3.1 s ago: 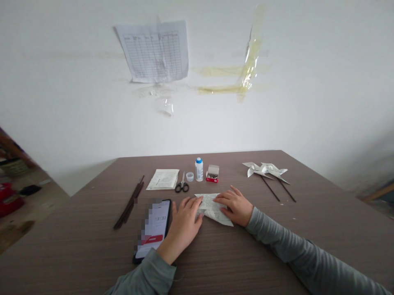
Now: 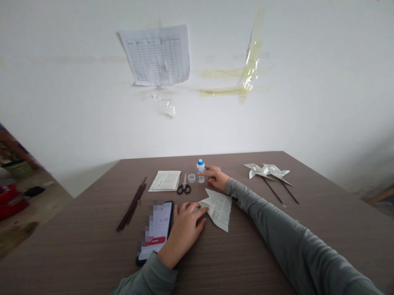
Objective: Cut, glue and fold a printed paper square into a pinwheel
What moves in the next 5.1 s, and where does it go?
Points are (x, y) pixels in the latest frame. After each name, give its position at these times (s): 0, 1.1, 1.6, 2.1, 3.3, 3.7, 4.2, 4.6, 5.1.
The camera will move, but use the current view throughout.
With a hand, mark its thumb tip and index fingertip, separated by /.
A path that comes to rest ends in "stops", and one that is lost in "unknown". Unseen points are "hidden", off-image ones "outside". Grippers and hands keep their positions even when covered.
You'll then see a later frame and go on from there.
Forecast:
glue bottle with blue top: (201, 171) (239, 176) (228, 190) (224, 192) (222, 194) (227, 190) (230, 185) (229, 183) (230, 182)
left hand: (200, 218)/(208, 210) (207, 219)/(213, 210) stops
right hand: (210, 181)/(196, 175) (229, 180)/(230, 186) (219, 191)/(223, 194) (217, 196)/(221, 197) (215, 203)/(223, 202) (218, 196)/(223, 194) (223, 190)/(221, 178) (228, 186)/(222, 177) (226, 184)/(237, 184)

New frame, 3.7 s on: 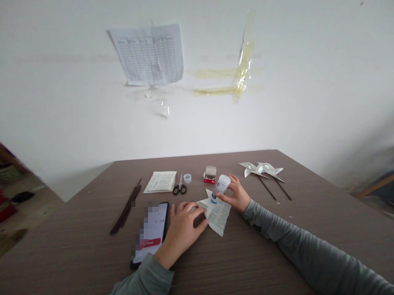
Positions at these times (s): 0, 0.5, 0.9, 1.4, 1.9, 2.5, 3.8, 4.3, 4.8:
printed paper pinwheel piece: (215, 211) (215, 210) (215, 211) (215, 211) (214, 211) (212, 211) (206, 209) stops
glue bottle with blue top: (220, 189) (223, 185) (222, 183) (223, 181) (223, 182) (216, 178) (196, 172) stops
left hand: (204, 220)/(206, 211) (203, 220)/(206, 211) (204, 221)/(206, 211) (203, 221)/(206, 211) (202, 222)/(205, 210) (199, 221)/(204, 210) (191, 217)/(198, 208) (195, 219)/(199, 209) (198, 223)/(203, 209)
right hand: (211, 196)/(216, 194) (216, 190)/(215, 178) (221, 185)/(215, 177) (219, 184)/(230, 183) (220, 187)/(225, 176) (211, 182)/(215, 177) (197, 177)/(195, 171) (209, 187)/(205, 184) (215, 223)/(211, 220)

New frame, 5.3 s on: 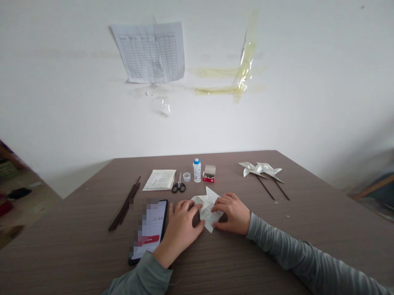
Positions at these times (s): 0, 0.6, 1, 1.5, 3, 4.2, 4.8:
right hand: (213, 227)/(210, 217) (214, 216)/(209, 213) (215, 211)/(210, 215) (213, 210)/(208, 206) (212, 210)/(210, 213) (213, 211)/(208, 210) (213, 211)/(208, 210)

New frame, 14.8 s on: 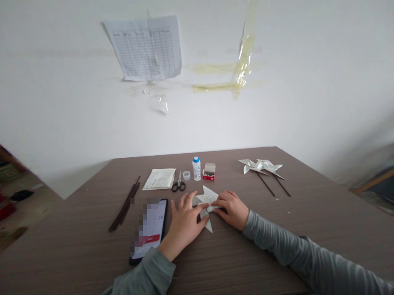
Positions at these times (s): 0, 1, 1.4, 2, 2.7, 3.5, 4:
left hand: (202, 216)/(209, 207) (201, 215)/(206, 205) (200, 215)/(206, 208) (200, 215)/(206, 207) (200, 215)/(205, 205) (202, 215)/(205, 203) (198, 215)/(202, 197)

